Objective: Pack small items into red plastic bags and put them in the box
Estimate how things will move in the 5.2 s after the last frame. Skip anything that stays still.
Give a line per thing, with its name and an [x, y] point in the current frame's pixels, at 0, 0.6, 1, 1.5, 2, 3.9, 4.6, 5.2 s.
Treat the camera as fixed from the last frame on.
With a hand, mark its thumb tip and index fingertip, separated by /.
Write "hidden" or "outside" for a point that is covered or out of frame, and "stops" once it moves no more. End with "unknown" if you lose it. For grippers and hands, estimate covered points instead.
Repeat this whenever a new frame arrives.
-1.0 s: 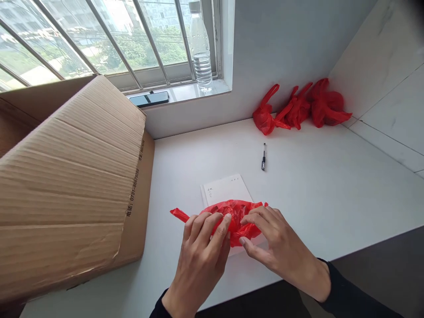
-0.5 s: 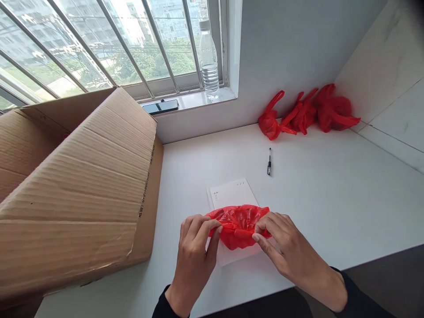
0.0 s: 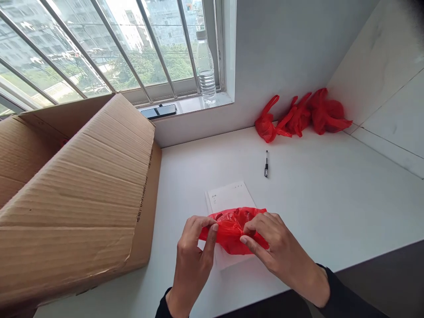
red plastic bag with small wrapped items: [233, 230] [238, 233] [236, 233] [241, 232] [233, 230] [219, 236] [226, 243] [226, 242]
left hand: [215, 227]/[217, 226] [224, 236]/[231, 221] [206, 226]/[211, 223] [228, 250]/[241, 237] [194, 225]/[196, 218] [205, 229]/[206, 253] [207, 235]/[209, 238] [201, 233]/[209, 238]
right hand: [246, 238]/[247, 235] [250, 238]/[249, 233] [266, 231]/[266, 240] [252, 237]/[248, 240] [276, 222]/[269, 222] [220, 229]/[217, 235] [234, 235]/[226, 245] [235, 233]/[230, 245]

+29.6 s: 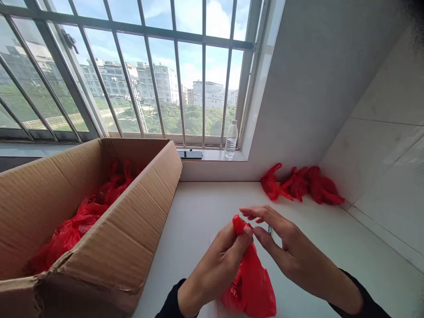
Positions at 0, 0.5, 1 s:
red plastic bag with small wrapped items: [250, 283] [248, 271] [252, 273]
left hand: [254, 225]/[253, 242] [251, 231]/[246, 241] [245, 232]/[249, 243]
right hand: [255, 229]/[240, 213] [258, 239]/[252, 241] [250, 243]/[249, 242]

